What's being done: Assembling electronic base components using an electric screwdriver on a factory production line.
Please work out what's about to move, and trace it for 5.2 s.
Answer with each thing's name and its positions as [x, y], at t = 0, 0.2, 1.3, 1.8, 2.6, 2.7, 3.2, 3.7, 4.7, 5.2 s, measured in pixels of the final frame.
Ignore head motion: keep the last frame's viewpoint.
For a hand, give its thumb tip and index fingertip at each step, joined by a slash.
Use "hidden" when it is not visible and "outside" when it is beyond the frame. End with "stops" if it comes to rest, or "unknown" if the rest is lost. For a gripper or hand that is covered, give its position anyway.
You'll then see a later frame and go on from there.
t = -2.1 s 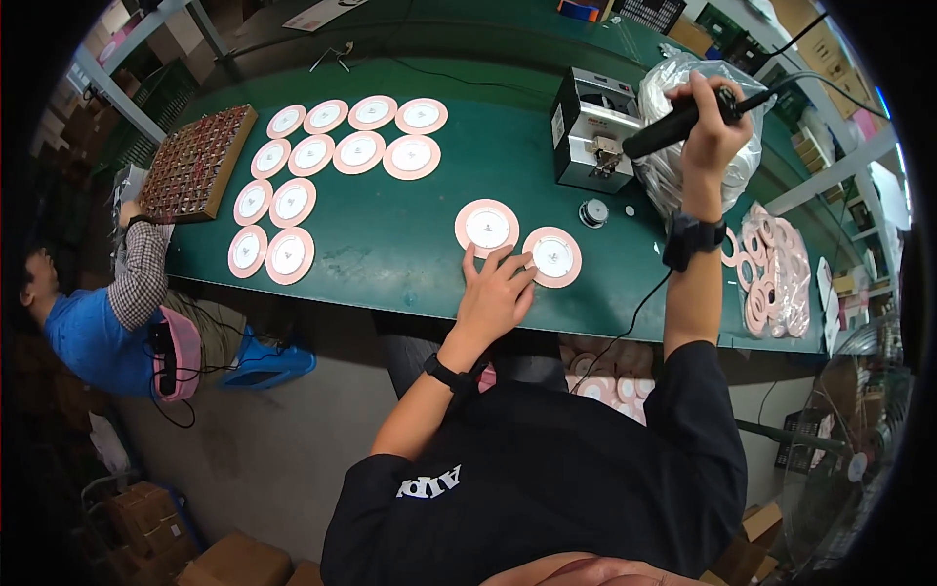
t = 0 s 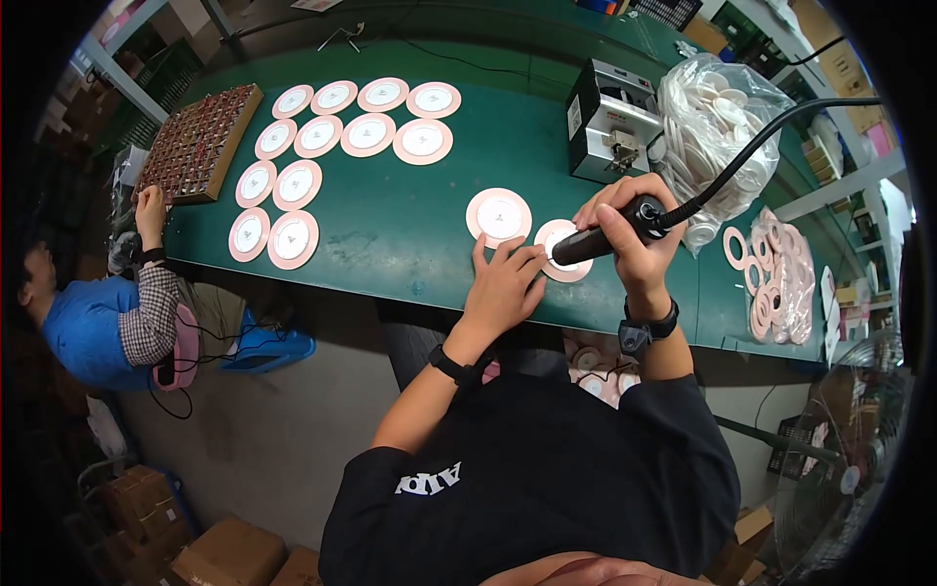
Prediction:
black electric screwdriver: [609, 234] [611, 235] [615, 231] [614, 239] [740, 223] [732, 203] [684, 111] [677, 108] [616, 202] [620, 209]
pink and white round base: [564, 251] [563, 251] hidden [562, 250] [640, 327] [650, 342] hidden hidden hidden hidden
pink and white round base: [498, 217] [498, 217] [498, 217] [498, 217] [498, 217] [498, 217] [524, 228] [528, 226] hidden hidden
right hand: [597, 208]/[613, 203] [599, 210]/[616, 202] [611, 198]/[623, 198] [606, 208]/[619, 209] [808, 185]/[800, 173] [789, 162]/[785, 153] [695, 64]/[703, 66] [661, 81]/[666, 79] [587, 189]/[603, 175] [591, 196]/[606, 179]

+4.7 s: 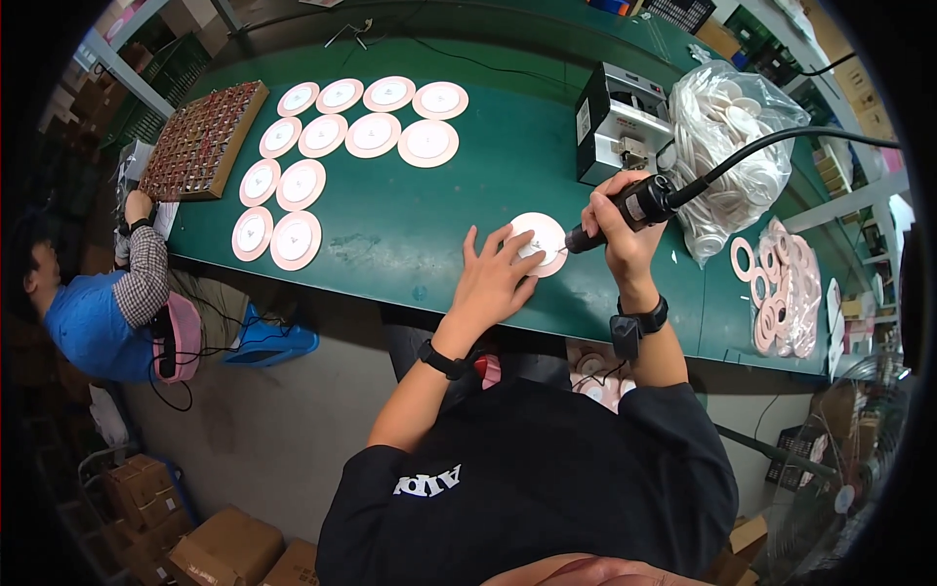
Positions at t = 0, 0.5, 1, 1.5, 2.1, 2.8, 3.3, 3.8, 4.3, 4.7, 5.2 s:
black electric screwdriver: [622, 214] [626, 222] [621, 217] [614, 206] [695, 127] [648, 209] [630, 202] [633, 207] [634, 210] [636, 207] [669, 197]
pink and white round base: hidden hidden hidden [538, 245] [555, 247] stops
right hand: [593, 200]/[610, 186] [597, 207]/[613, 190] [594, 198]/[613, 186] [587, 187]/[601, 175] [682, 98]/[695, 95] [621, 188]/[638, 174] [593, 187]/[609, 183] [599, 191]/[613, 184] [600, 194]/[617, 183] [599, 193]/[615, 177] [645, 175]/[661, 164]

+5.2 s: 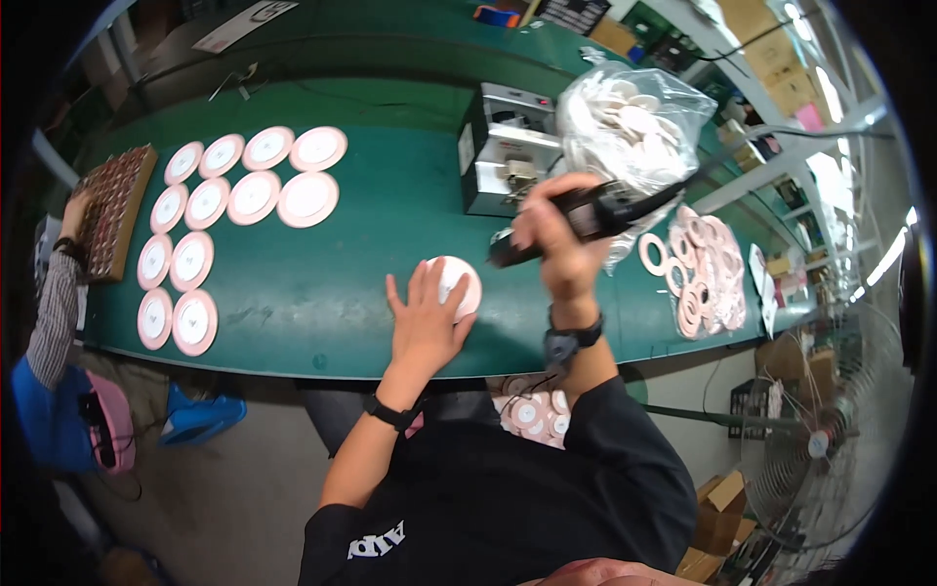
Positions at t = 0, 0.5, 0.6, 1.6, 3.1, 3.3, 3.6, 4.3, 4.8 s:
black electric screwdriver: [561, 226] [605, 146] [590, 137] [533, 248] [548, 246] [551, 242] [552, 251] [614, 360] [628, 161]
pink and white round base: [307, 199] [307, 199] [307, 199] [307, 199] [307, 199] [307, 199] [307, 199] [308, 199] [423, 292]
pink and white round base: [253, 196] [253, 196] [253, 196] [253, 196] [253, 196] [253, 196] [253, 196] [253, 198] [356, 275]
left hand: [467, 317]/[464, 278] [436, 326]/[458, 306] [448, 325]/[463, 301] [464, 321]/[468, 292] [453, 321]/[459, 303] [453, 322]/[460, 303] [456, 322]/[461, 303] [320, 226]/[309, 187] [426, 327]/[430, 286]
right hand: [532, 206]/[548, 191] [592, 111]/[603, 106] [580, 109]/[590, 105] [506, 228]/[521, 213] [532, 223]/[546, 210] [535, 220]/[549, 210] [550, 223]/[561, 211] [640, 330]/[655, 311] [633, 120]/[643, 113]

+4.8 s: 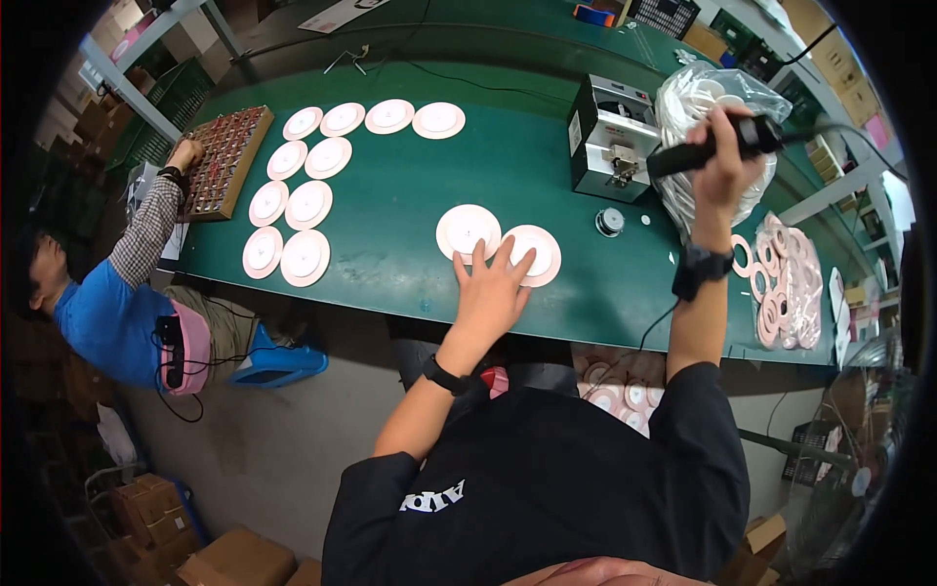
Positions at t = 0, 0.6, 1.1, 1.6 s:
black electric screwdriver: [713, 148] [686, 136] [657, 242] [638, 261]
pink and white round base: [530, 255] [555, 267] stops
pink and white round base: [468, 234] [495, 245] [502, 237] [502, 237]
left hand: [526, 292]/[535, 254] [550, 306]/[556, 276] stops
right hand: [715, 111]/[724, 106] [680, 102]/[690, 104] [646, 222]/[661, 206] [620, 246]/[638, 234]

